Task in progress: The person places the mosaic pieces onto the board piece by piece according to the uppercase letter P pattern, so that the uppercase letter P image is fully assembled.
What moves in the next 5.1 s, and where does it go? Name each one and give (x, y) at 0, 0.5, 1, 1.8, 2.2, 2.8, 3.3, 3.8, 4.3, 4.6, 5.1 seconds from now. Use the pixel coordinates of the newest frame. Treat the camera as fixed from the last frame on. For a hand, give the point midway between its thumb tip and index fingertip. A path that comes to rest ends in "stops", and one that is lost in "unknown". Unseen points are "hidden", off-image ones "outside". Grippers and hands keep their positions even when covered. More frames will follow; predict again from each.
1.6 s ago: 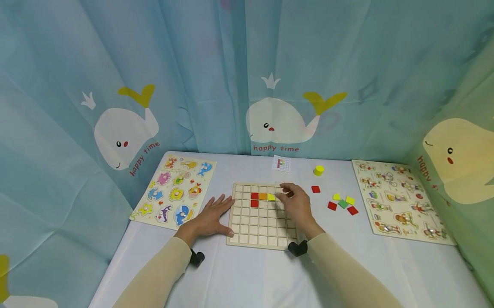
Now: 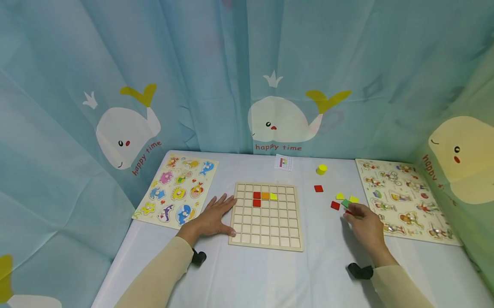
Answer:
red square tile: (350, 211) (348, 215) (346, 215) (339, 208) (327, 205) (308, 198) (283, 196) (264, 201) (257, 207) stops
right hand: (359, 211) (359, 217) (358, 217) (352, 209) (339, 204) (320, 199) (294, 196) (275, 202) (267, 209) stops

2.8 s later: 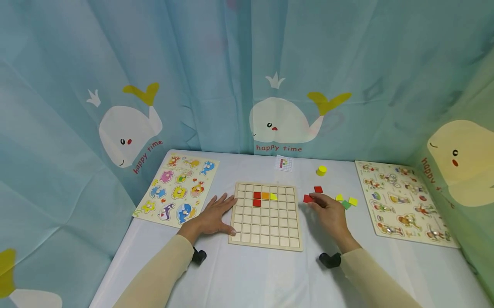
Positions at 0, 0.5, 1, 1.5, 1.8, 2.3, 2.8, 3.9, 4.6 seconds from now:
red square tile: (308, 198) (283, 196) (264, 201) (257, 207) (256, 209) stops
right hand: (319, 199) (294, 196) (275, 202) (267, 208) (266, 210) (267, 211) (266, 212) (288, 195) (341, 202)

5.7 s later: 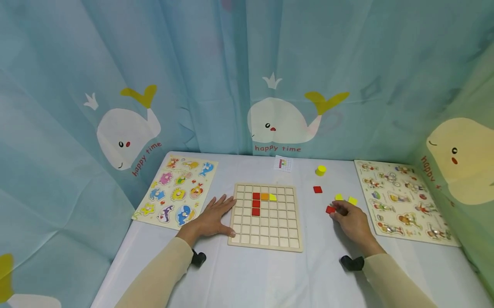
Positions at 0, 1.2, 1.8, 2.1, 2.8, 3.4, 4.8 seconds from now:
red square tile: (330, 210) (328, 207) (317, 199) (306, 197) (277, 202) (259, 211) (255, 220)
right hand: (341, 209) (339, 207) (329, 200) (318, 197) (288, 202) (270, 213) (265, 221)

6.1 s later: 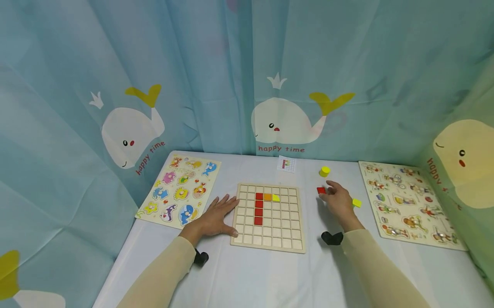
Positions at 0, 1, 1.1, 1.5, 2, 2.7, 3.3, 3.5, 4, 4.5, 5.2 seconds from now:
red square tile: (321, 190) (316, 192) (316, 192) (319, 190) (310, 191) (293, 199) (279, 209) (273, 214) (262, 223) (257, 229) (257, 230)
right hand: (334, 189) (328, 193) (329, 193) (331, 190) (322, 192) (305, 198) (290, 209) (284, 214) (273, 224) (268, 230) (267, 231)

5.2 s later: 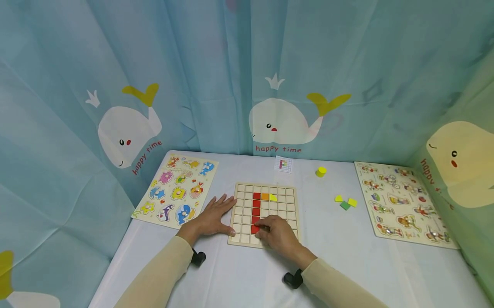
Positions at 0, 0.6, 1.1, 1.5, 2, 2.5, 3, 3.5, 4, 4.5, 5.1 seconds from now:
green square tile: (345, 205) (345, 205) (345, 205) (345, 205) (346, 205) (338, 206) (335, 207) (335, 206) (327, 202) (309, 196) (284, 197)
right hand: (265, 231) (271, 222) (307, 203) (339, 201) (356, 207) (352, 208) (347, 208) (348, 208) (341, 203) (322, 198) (296, 197)

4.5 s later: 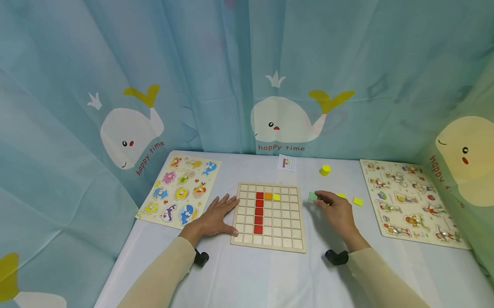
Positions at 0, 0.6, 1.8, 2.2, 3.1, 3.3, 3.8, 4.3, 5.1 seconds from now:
green square tile: (313, 196) (287, 196) (268, 211) stops
right hand: (326, 197) (300, 197) (279, 212) (279, 213) (284, 204) (291, 198) (320, 190) (349, 191) (344, 202)

